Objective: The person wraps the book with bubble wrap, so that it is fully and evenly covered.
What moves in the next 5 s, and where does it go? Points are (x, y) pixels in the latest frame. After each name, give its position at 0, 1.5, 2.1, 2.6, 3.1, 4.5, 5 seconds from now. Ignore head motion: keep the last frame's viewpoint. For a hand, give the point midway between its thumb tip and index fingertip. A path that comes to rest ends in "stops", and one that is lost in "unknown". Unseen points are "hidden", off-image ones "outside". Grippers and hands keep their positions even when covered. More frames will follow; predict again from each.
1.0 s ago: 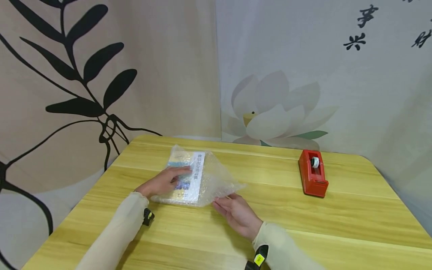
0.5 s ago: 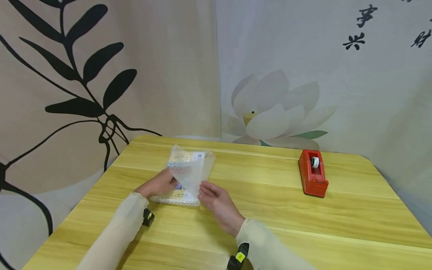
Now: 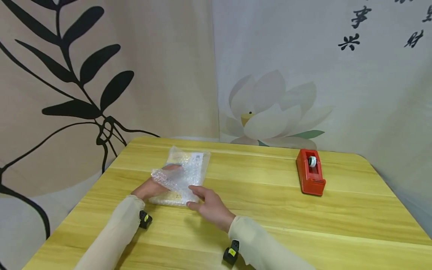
left hand: (176, 175) (164, 160) (164, 184) stops
right hand: (183, 195) (176, 198) (176, 197) (195, 182) (235, 175) (311, 177) (314, 169)

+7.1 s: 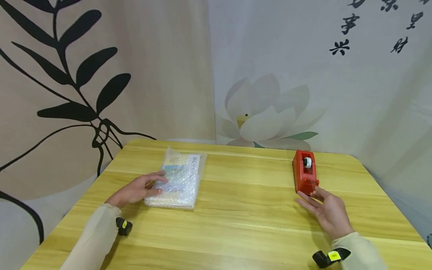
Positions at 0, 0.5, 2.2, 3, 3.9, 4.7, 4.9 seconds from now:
strip of clear tape: (313, 184) (311, 183) (294, 191) (233, 178) (188, 179) (174, 175) (174, 175)
right hand: (309, 187) (309, 186) (291, 186) (230, 183) (185, 181) (170, 177) (170, 178)

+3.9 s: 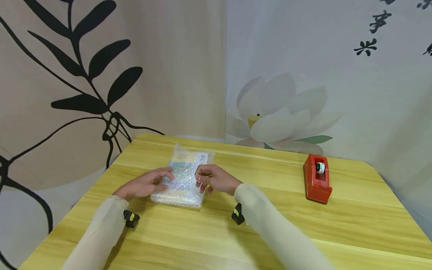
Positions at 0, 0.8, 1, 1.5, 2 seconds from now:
strip of clear tape: (196, 178) (182, 173) (182, 173) (183, 176) (184, 176)
left hand: (167, 186) (170, 176) (171, 179) stops
right hand: (193, 180) (178, 174) (177, 176) (182, 180) (185, 180)

